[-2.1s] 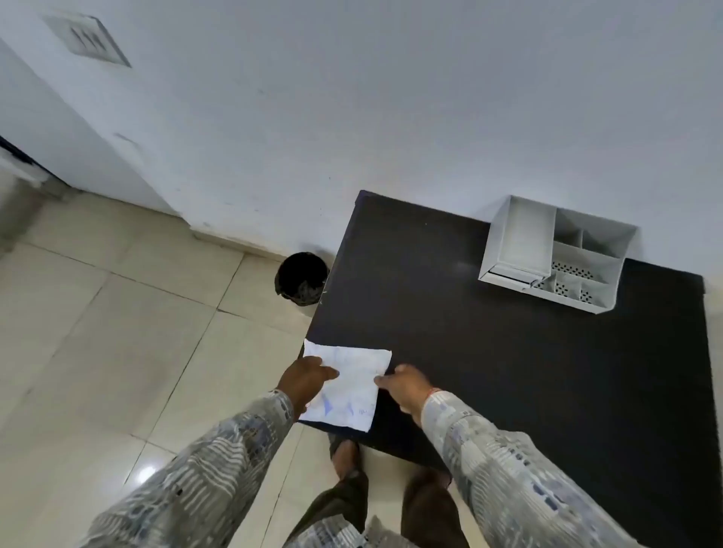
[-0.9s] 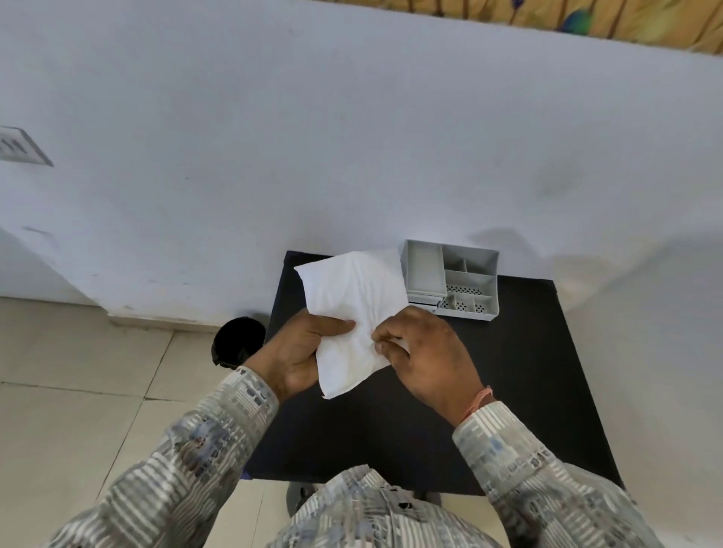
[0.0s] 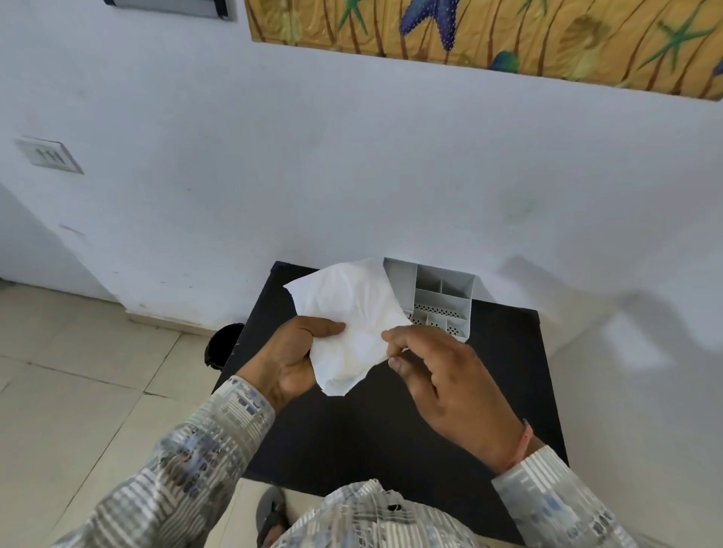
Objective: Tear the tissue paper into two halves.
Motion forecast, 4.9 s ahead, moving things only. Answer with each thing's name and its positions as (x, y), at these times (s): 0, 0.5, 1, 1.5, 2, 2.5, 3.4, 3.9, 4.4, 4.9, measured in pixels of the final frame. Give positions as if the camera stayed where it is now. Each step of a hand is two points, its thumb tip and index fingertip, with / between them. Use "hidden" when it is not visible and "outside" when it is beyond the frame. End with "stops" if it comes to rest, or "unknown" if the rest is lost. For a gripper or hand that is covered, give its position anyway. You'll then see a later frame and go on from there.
white tissue piece with blue print: (348, 322) (398, 338) (348, 355) (289, 356) (285, 357) (276, 360) (276, 384) (287, 401) (282, 401) (277, 404)
left hand: (348, 332)/(355, 318) (360, 336)/(370, 327) (323, 339)/(323, 322) (282, 341)/(288, 331) (262, 327)/(261, 339) (278, 330)/(264, 333) (271, 377)/(262, 371) (275, 391)/(274, 379) (277, 393)/(266, 393) (274, 390)/(268, 391)
right hand: (391, 365)/(386, 337) (439, 319)/(425, 319) (395, 365)/(379, 345) (331, 378)/(316, 363) unknown

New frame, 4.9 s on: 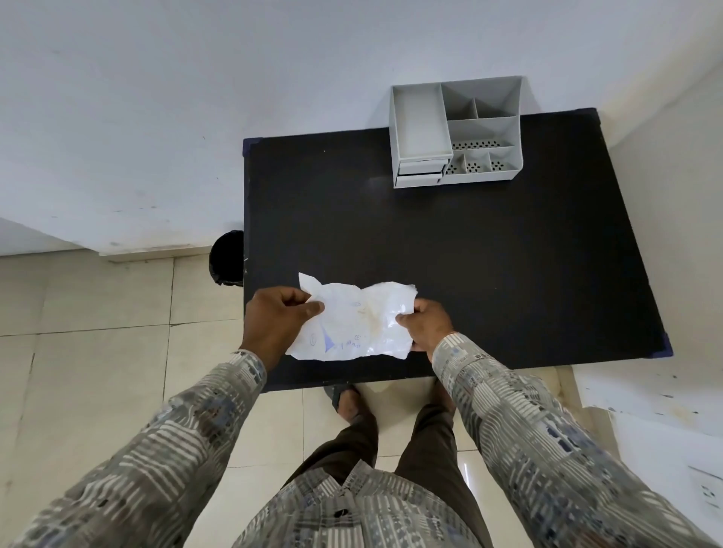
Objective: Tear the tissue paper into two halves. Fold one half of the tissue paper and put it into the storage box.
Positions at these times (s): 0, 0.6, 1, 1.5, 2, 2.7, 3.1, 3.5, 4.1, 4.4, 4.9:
white tissue piece with blue print: (336, 322) (320, 330) (344, 319) stops
plain white tissue piece: (389, 319) (425, 299) (434, 277) (455, 253) (479, 212) (562, 220) (552, 197) (508, 183) (471, 177) (476, 171) (492, 172)
left hand: (320, 303)/(314, 307) (292, 332)/(282, 333) (346, 306)/(338, 295) (442, 248)/(430, 239) (490, 267)/(465, 236) (526, 156)/(513, 156) (559, 236)/(529, 203) (509, 220)/(488, 181) (415, 146)/(417, 174) (406, 168)/(407, 181) (411, 163)/(417, 167)
right hand: (398, 319)/(396, 311) (455, 291)/(448, 285) (473, 274)/(465, 259) (484, 259)/(470, 237) (568, 197)/(520, 196) (581, 246)/(568, 210) (571, 206)/(559, 176) (559, 122)/(520, 124) (479, 192)/(481, 169) (485, 183)/(491, 159) (502, 186)/(505, 163)

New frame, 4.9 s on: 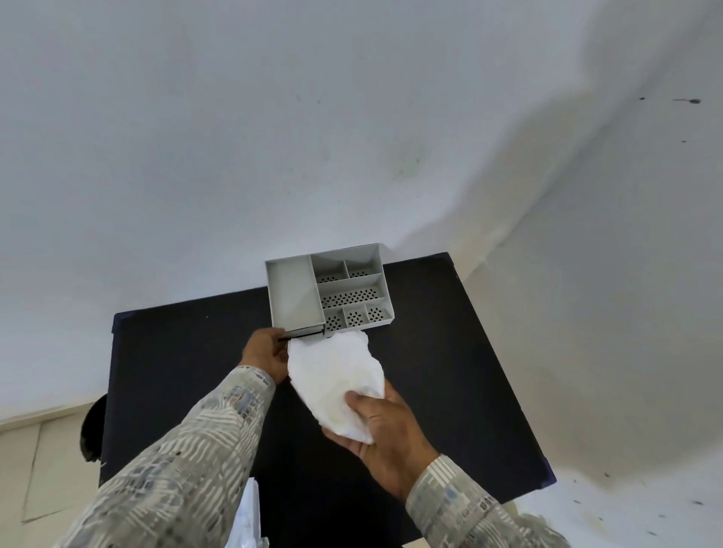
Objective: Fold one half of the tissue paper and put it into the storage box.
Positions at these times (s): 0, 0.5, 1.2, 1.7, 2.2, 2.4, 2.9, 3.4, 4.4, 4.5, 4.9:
plain white tissue piece: (336, 380) (355, 394) (351, 392) (326, 392) (303, 386) (308, 372) (308, 363) (308, 365) (304, 365) (304, 363) (306, 355)
small gray storage box drawer: (303, 332) (303, 340) (302, 370) (288, 357) stops
left hand: (287, 334)/(293, 336) (298, 346)/(303, 356) (302, 412)/(296, 400) (287, 390)/(309, 403) (302, 409)/(278, 367) (300, 392)/(288, 371) (290, 400)/(296, 383) (284, 389)/(286, 369) (293, 374)/(294, 351) (293, 375)/(290, 356) (303, 385)/(291, 361)
right hand: (344, 396)/(347, 368) (363, 407)/(364, 378) (357, 407)/(362, 378) (334, 406)/(339, 370) (325, 406)/(316, 365) (328, 394)/(320, 366) (332, 384)/(321, 363) (326, 380)/(315, 344) (316, 367)/(302, 340) (322, 364)/(308, 346) (318, 398)/(310, 380)

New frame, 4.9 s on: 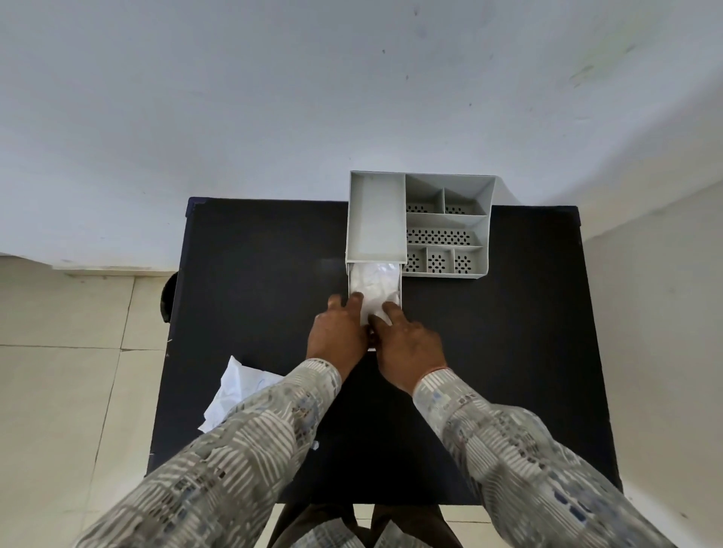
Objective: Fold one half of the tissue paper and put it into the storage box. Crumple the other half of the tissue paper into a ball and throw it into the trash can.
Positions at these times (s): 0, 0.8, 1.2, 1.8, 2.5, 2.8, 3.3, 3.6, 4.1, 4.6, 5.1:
white tissue piece with blue print: (242, 392) (242, 392) (242, 392) (242, 392) (242, 392) (242, 392) (242, 392) (242, 392) (241, 431) (228, 456) outside
plain white tissue piece: (375, 293) (371, 296) (372, 294) (377, 280) (379, 271) (376, 270) hidden hidden hidden hidden hidden
small gray storage box drawer: (374, 306) (372, 302) (374, 300) (376, 293) (378, 282) (375, 278) (380, 270) (373, 269) stops
left hand: (364, 324)/(356, 294) (345, 292)/(356, 274) (368, 335)/(357, 296) (358, 318)/(360, 304) (356, 305)/(366, 276) (355, 297)/(364, 275) (356, 273)/(354, 262) (334, 300)/(324, 292) (274, 427)/(243, 389) (252, 430)/(248, 399) (126, 531)/(123, 524)
right hand: (379, 343)/(373, 321) (392, 312)/(382, 288) (389, 315)/(389, 272) (394, 319)/(383, 290) (390, 299)/(383, 272) (391, 294)/(380, 272) (392, 309)/(387, 292) (380, 310)/(374, 276) (289, 399)/(302, 393) (238, 415)/(217, 417) outside

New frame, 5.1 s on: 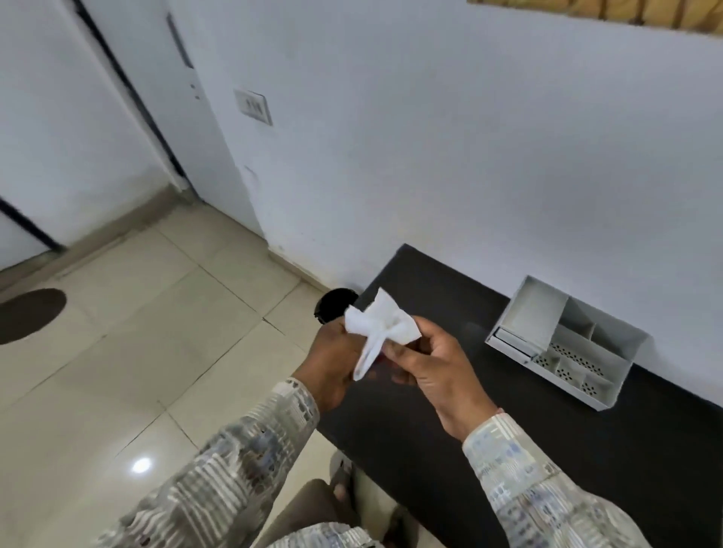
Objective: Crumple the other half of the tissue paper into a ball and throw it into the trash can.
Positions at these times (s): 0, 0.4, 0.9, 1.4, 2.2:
white tissue piece with blue print: (380, 325) (275, 302) (165, 211) (270, 201) (335, 295)
left hand: (372, 344)/(380, 337) (286, 307)/(282, 307) (171, 214)/(193, 227) (254, 212)/(259, 223) (320, 287)/(319, 291)
right hand: (381, 341)/(383, 321) (289, 297)/(294, 289) (194, 239)/(203, 235) (288, 222)/(291, 218) (339, 305)/(339, 309)

